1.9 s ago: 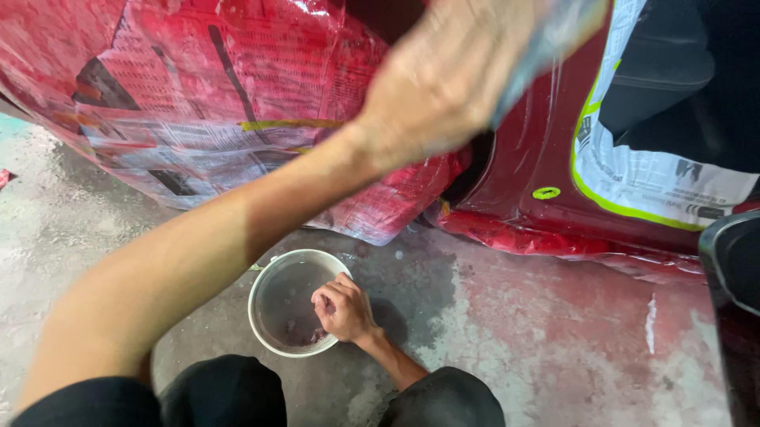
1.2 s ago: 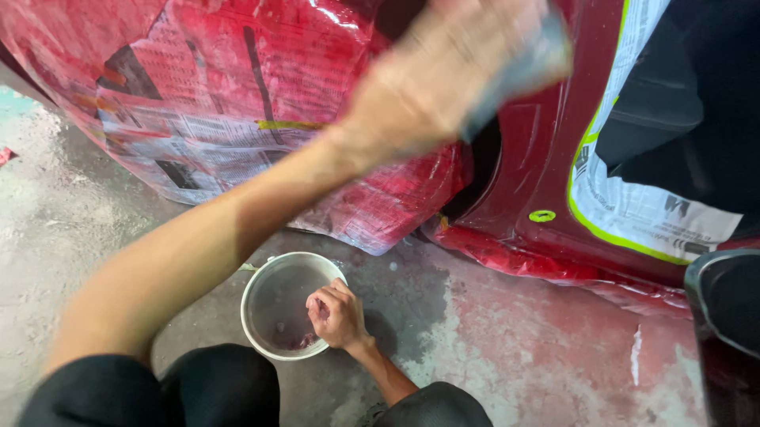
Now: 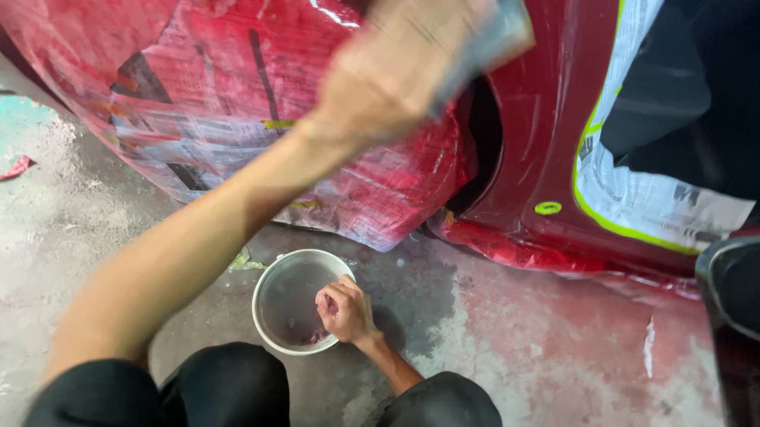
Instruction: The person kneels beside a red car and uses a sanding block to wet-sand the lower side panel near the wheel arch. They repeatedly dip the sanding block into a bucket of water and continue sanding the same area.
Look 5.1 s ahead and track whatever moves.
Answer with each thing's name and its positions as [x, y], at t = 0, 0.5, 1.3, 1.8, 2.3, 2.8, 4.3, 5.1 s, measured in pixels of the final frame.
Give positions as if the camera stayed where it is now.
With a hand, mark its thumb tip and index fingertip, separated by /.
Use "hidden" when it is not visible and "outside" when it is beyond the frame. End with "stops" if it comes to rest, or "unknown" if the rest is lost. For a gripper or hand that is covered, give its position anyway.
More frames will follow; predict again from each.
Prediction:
grey and yellow sanding block: [489, 47] [505, 124] [468, 26] [514, 72] [565, 77] [509, 21] hidden [539, 1]
left hand: [466, 76]/[492, 12] [462, 113]/[493, 66] [438, 63]/outside [464, 72]/[494, 14] [508, 52]/[528, 13] outside [299, 290]/[304, 279] [328, 280]/[326, 270]
right hand: [321, 300]/[324, 303] [319, 301]/[323, 304] [320, 298]/[323, 304] [320, 299]/[324, 304] [321, 300]/[325, 305] [319, 298]/[324, 303] [312, 328]/[320, 321] [500, 86]/[553, 20]

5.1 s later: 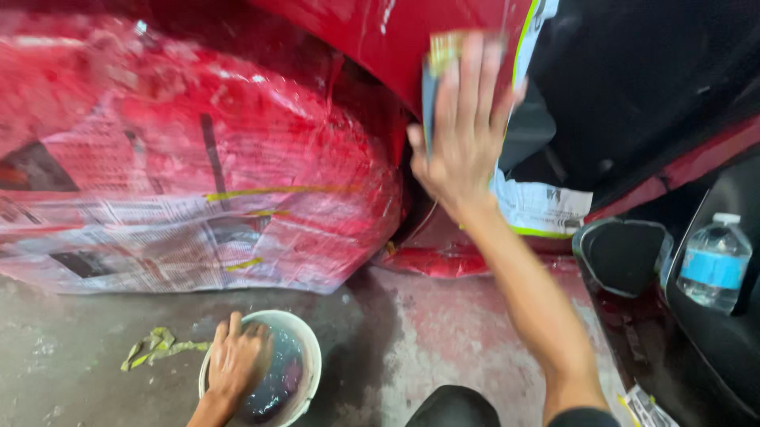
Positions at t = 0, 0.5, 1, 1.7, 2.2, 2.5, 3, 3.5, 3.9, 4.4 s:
grey and yellow sanding block: [442, 74] [453, 104] [441, 90] [426, 102] [434, 91] [410, 81] [438, 102] [418, 80] [443, 99] [427, 83]
right hand: [420, 139]/[455, 88] [421, 152]/[458, 93] [402, 123]/[456, 58] [408, 133]/[443, 72] [411, 135]/[446, 71] [408, 128]/[437, 71] [416, 134]/[449, 66] [407, 131]/[442, 76] [415, 137]/[448, 70] [420, 139]/[453, 73]

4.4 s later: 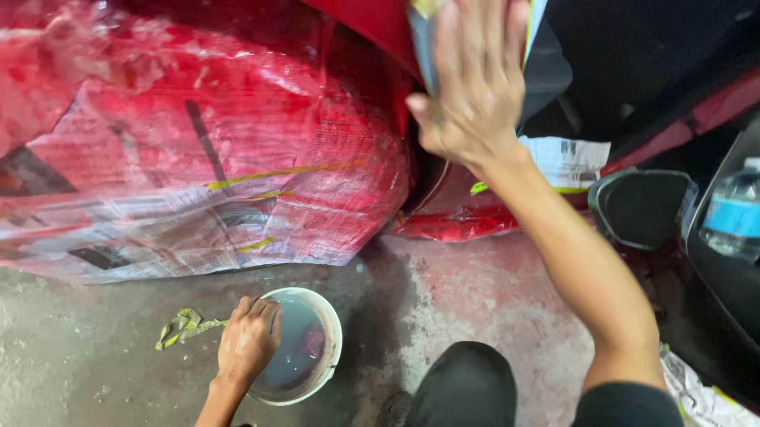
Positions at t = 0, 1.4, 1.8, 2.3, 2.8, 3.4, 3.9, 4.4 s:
grey and yellow sanding block: [427, 36] [417, 45] [414, 67] [448, 106] [397, 65] [444, 90] [395, 46] [451, 95]
right hand: [423, 101]/[456, 21] [417, 89]/[453, 25] [417, 112]/[439, 57] [429, 111]/[431, 60] [426, 104]/[411, 56] [427, 116]/[436, 58] [420, 114]/[423, 39] [412, 100]/[450, 27]

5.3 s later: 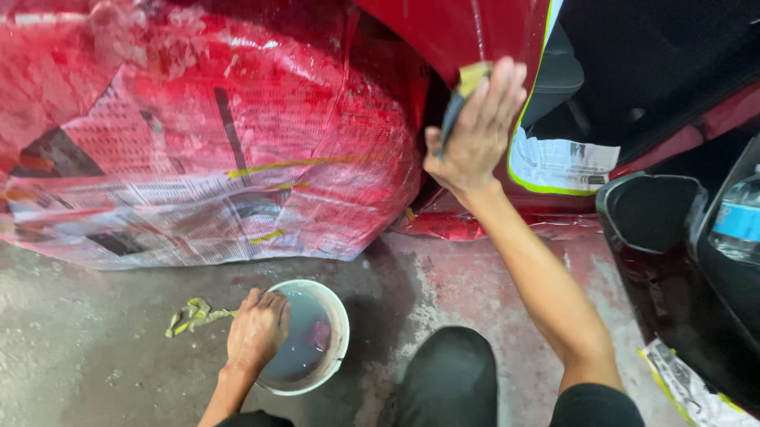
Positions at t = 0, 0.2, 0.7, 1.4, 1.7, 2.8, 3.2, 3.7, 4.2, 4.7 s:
grey and yellow sanding block: [462, 101] [436, 59] [457, 158] [400, 164] [411, 212] [456, 169] [474, 148] [475, 73] [490, 86] [492, 70]
left hand: [287, 305]/[284, 300] [286, 308]/[283, 302] [278, 310]/[279, 303] [261, 314]/[261, 310] [262, 314]/[261, 311] [276, 310]/[270, 313] [282, 310]/[275, 312] [283, 310]/[279, 309] stops
right hand: [432, 106]/[484, 49] [414, 99]/[463, 41] [432, 158]/[479, 129] [390, 187]/[426, 172] [391, 215]/[424, 195] [428, 158]/[471, 130] [449, 142]/[493, 96] [454, 112]/[501, 54] [459, 109]/[509, 55] [465, 91]/[510, 39]

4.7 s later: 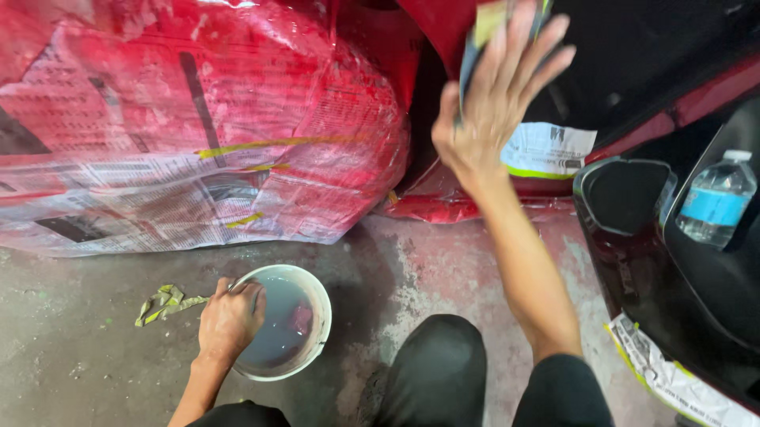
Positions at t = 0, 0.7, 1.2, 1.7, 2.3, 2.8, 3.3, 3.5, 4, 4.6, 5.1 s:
grey and yellow sanding block: [482, 47] [469, 63] [411, 24] [445, 65] [389, 14] [436, 39] [431, 45] [393, 13] [435, 58] [401, 1] [464, 62]
right hand: [453, 69]/[502, 14] [441, 87]/[490, 32] [413, 73]/[457, 14] [430, 75]/[452, 11] [429, 73]/outside [424, 55]/outside [409, 85]/outside [399, 76]/outside [408, 48]/outside [417, 56]/outside [434, 50]/outside

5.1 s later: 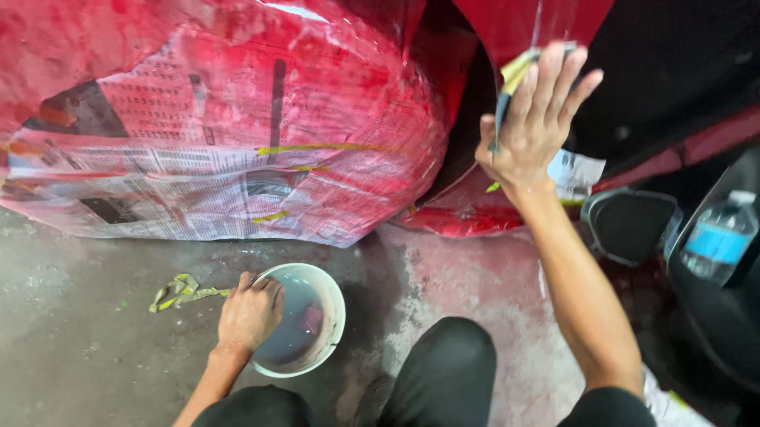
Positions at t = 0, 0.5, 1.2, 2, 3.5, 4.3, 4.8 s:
grey and yellow sanding block: [511, 89] [500, 33] [505, 86] [488, 139] [436, 176] [273, 239] [263, 284]
left hand: [281, 292]/[275, 292] [279, 294]/[273, 291] [282, 291]/[276, 291] [274, 292]/[269, 291] [263, 290]/[258, 290] [273, 250]/[290, 245] [261, 288]/[263, 290]
right hand: [484, 75]/[543, 9] [470, 65]/[543, 1] [478, 80]/[542, 12] [460, 140]/[524, 111] [412, 181]/[459, 171] [308, 282]/[321, 225] [293, 282]/[302, 276]

